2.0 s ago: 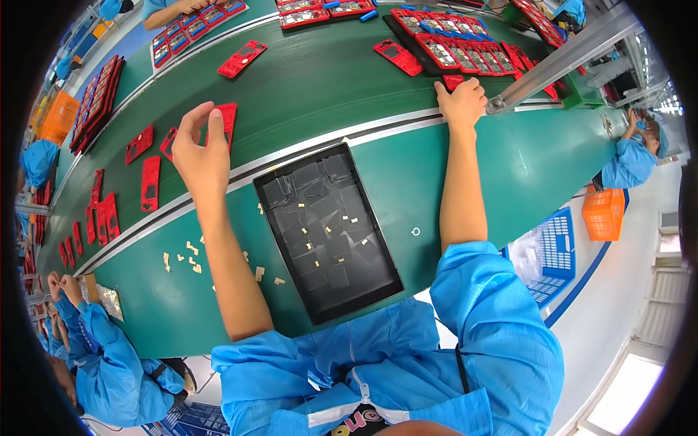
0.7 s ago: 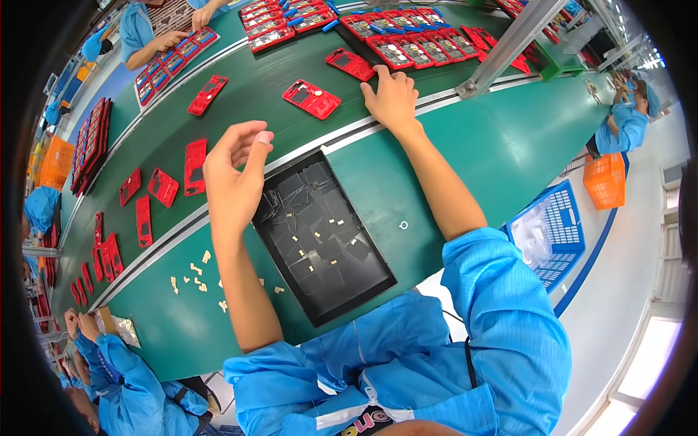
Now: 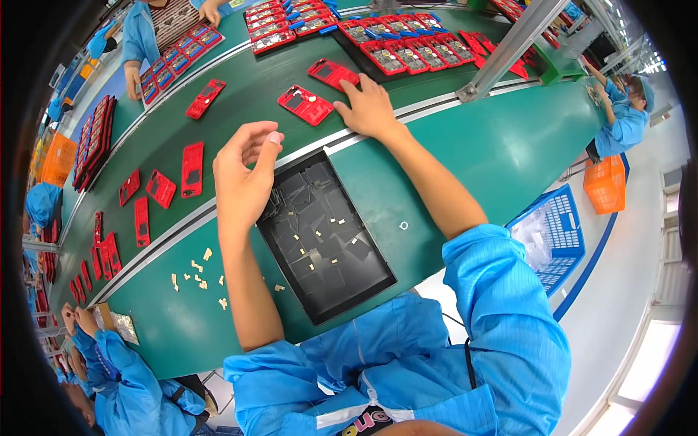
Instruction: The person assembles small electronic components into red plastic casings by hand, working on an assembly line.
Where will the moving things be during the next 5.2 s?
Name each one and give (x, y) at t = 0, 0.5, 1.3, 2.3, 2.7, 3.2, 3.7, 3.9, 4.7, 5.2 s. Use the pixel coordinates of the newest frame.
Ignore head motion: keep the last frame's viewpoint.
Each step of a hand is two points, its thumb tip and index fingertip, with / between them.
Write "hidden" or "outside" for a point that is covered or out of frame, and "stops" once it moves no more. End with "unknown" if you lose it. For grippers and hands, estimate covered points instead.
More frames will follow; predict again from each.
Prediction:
red plastic casing: (333, 74) (310, 91) (310, 91) (310, 91) (310, 91) (310, 91) hidden hidden hidden hidden
red plastic casing: hidden hidden (496, 69) (207, 138) (200, 133) (198, 122) (211, 113) (208, 115) (204, 108) (205, 108)
thin black rectangular component: hidden hidden hidden hidden hidden (284, 108) (278, 77) (272, 81) (254, 103) (252, 108)
left hand: (276, 136)/(275, 130) (312, 151)/(310, 142) (393, 204)/(395, 185) (197, 126)/(211, 115) (189, 121)/(206, 101) (205, 120)/(208, 100) (212, 123)/(218, 97) (203, 131)/(214, 97) (219, 120)/(209, 92) (223, 121)/(212, 93)
right hand: (335, 106)/(345, 80) (422, 97)/(422, 102) (494, 80)/(502, 69) (319, 200)/(318, 191) (307, 241)/(294, 231) (296, 127)/(294, 107) (288, 78)/(285, 59) (286, 80)/(282, 61) (272, 100)/(270, 80) (267, 109)/(264, 89)

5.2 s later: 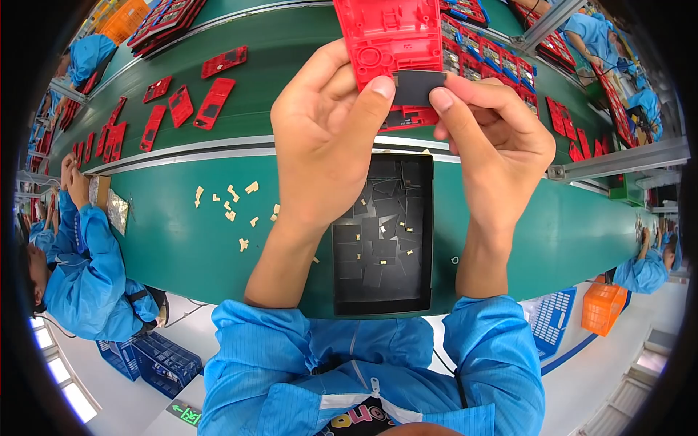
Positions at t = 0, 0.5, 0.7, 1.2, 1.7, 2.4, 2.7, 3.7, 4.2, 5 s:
red plastic casing: (393, 57) (362, 56) (370, 59) (421, 85) (429, 85) (412, 91) stops
red plastic casing: (555, 116) (555, 116) (555, 116) (555, 116) (555, 116) (540, 109) (518, 105) (359, 104) (320, 92) (405, 72)
thin black rectangular component: (419, 87) (390, 79) (396, 86) (428, 110) (428, 94) hidden hidden hidden hidden hidden
thin black rectangular component: hidden hidden hidden hidden hidden hidden hidden hidden (406, 133) (459, 83)
left hand: (387, 81)/(382, 38) (387, 82)/(364, 40) (392, 87)/(368, 42) (430, 117)/(421, 62) (378, 74)/(348, 45) (391, 78)/(389, 63) (403, 93)/(400, 80) (385, 90)/(377, 59) (356, 64)/(358, 47) (387, 80)/(382, 49)
right hand: (436, 100)/(445, 78) (407, 102)/(419, 74) (409, 100)/(419, 97) (437, 103)/(454, 127) (433, 85)/(437, 99) (526, 116)/(540, 115) (503, 118)/(518, 110) (360, 189)/(352, 178) (414, 155)/(417, 137) (479, 97)/(487, 79)

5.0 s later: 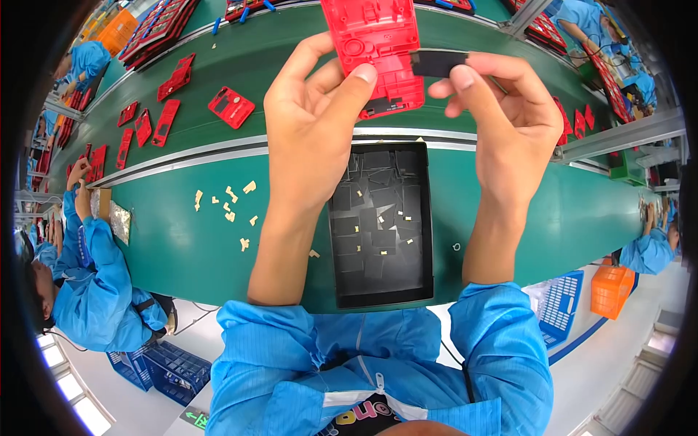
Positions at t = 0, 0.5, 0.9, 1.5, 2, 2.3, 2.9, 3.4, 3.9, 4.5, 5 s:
red plastic casing: (376, 52) (377, 49) (379, 48) (351, 44) (413, 59) (455, 74) (456, 102) (328, 108) (344, 99) (353, 101) (353, 101)
red plastic casing: hidden (535, 126) (535, 126) (535, 126) (535, 126) (535, 126) (535, 126) (535, 126) (535, 126) (515, 117) (468, 115)
thin black rectangular component: (440, 63) (407, 67) (404, 67) (377, 66) (434, 88) (467, 100) (470, 129) (324, 149) (352, 106) (370, 100) hidden
left hand: (367, 67)/(362, 38) (373, 68)/(362, 37) (377, 73)/(369, 43) (375, 76)/(355, 36) (409, 98)/(398, 48) (414, 100)/(405, 54) (403, 92)/(390, 48) (387, 94)/(378, 52) (236, 49)/(251, 42) (294, 48)/(307, 44) (388, 80)/(384, 74)
right hand: (461, 75)/(467, 57) (433, 77)/(434, 59) (426, 82)/(430, 64) (401, 87)/(409, 79) (419, 94)/(438, 113) (425, 94)/(443, 116) (416, 96)/(425, 100) (402, 88)/(409, 89) (384, 98)/(389, 106) (512, 125)/(519, 99) (466, 131)/(474, 83)

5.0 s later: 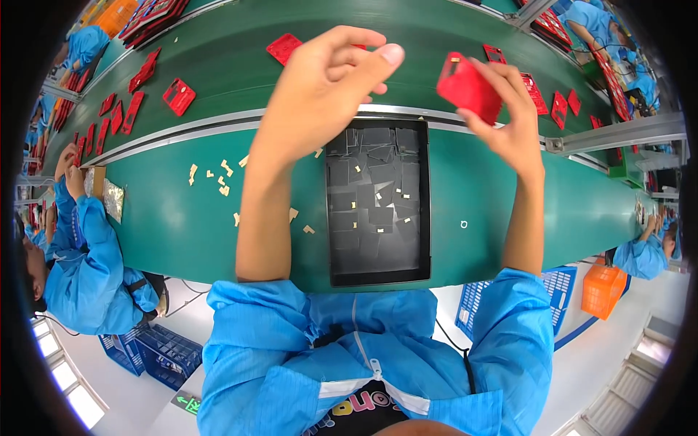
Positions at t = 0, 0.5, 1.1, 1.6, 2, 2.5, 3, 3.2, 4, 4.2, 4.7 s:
red plastic casing: (469, 87) (306, 19) (287, 6) (294, 7) outside (359, 5) (362, 3) (358, 4) (352, 10) (360, 11) (334, 20)
thin black rectangular component: hidden hidden hidden (399, 93) (415, 29) (404, 30) (393, 38) (388, 38) (386, 38) (391, 39) (367, 39)
left hand: (388, 52)/(384, 49) (305, 24)/(308, 16) (313, 33)/(334, 2) (309, 30)/outside (345, 30)/(344, 2) (353, 32)/(350, 3) (358, 33)/(352, 5) (353, 33)/(348, 5) (347, 32)/outside (356, 35)/(351, 2) (356, 39)/(332, 2)
right hand: (465, 112)/(475, 64) (353, 152)/(351, 135) (358, 170)/(348, 156) (387, 107)/(389, 82) (433, 32)/outside (426, 41)/(430, 19) (416, 40)/(418, 24) (406, 45)/(413, 30) (406, 51)/(416, 31) (406, 52)/(419, 29) (388, 49)/(400, 28)

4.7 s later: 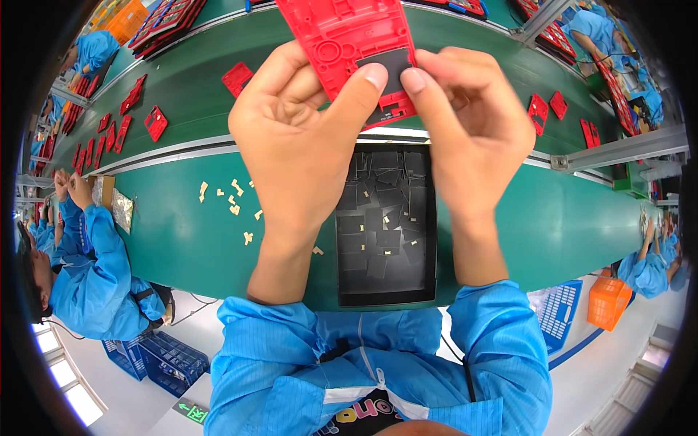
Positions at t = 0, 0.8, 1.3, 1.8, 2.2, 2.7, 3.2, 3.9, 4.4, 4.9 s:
red plastic casing: (354, 57) (445, 82) (327, 81) (253, 103) stops
red plastic casing: (525, 108) (525, 108) (487, 81) (427, 76) (329, 59) (340, 57) (349, 56) (371, 60) stops
thin black rectangular component: (385, 71) (406, 92) (320, 91) hidden hidden hidden hidden hidden hidden hidden
thin black rectangular component: hidden hidden hidden hidden hidden (361, 147) (413, 75) (418, 73) (405, 71) (402, 72)
left hand: (374, 72)/(349, 29) (397, 90)/(383, 44) (321, 84)/(310, 70) (349, 50)/(342, 54) (316, 44)/(324, 47) (326, 50)/(332, 36) (338, 56)/(335, 32) (363, 69)/(354, 34) (369, 71)/(357, 34) (375, 73)/(364, 36)
right hand: (405, 81)/(418, 60) (411, 89)/(430, 110) (474, 72)/(484, 71) (446, 107)/(456, 51) (379, 163)/(378, 153) (382, 146)/(377, 139) (429, 81)/(432, 48) (437, 76)/(436, 45) (435, 77)/(435, 50) (420, 88)/(427, 59)

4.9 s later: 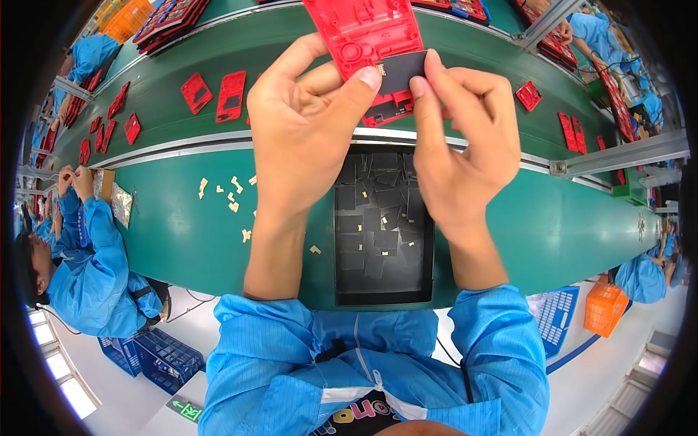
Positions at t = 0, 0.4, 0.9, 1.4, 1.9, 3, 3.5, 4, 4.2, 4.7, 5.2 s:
red plastic casing: (369, 57) (376, 58) (361, 59) (387, 70) (383, 61) (308, 80) (294, 82) (278, 85) stops
red plastic casing: (523, 113) (523, 113) (523, 113) (523, 113) (523, 113) (450, 81) (432, 91) stops
red plastic casing: (529, 96) (529, 96) (529, 96) (529, 96) (529, 96) (529, 96) (518, 89) (491, 101) (419, 118) (369, 73) (336, 54)
thin black rectangular component: (401, 72) (404, 73) (394, 85) (410, 98) (398, 88) hidden hidden hidden hidden hidden hidden
left hand: (375, 71)/(365, 36) (379, 73)/(370, 34) (383, 84)/(367, 34) (405, 100)/(395, 47) (391, 90)/(377, 41) (318, 62)/(305, 54) (337, 63)/(330, 55) (363, 59)/(357, 63) (385, 69)/(387, 79) (351, 52)/(360, 53) (328, 45)/(353, 31)
right hand: (418, 88)/(425, 59) (414, 89)/(429, 55) (410, 98)/(418, 86) (418, 100)/(437, 114) (402, 93)/(413, 97) (447, 101)/(465, 80) (486, 94)/(505, 87) (449, 95)/(452, 70) (424, 123)/(416, 76) (357, 192)/(354, 174) (419, 120)/(419, 108)

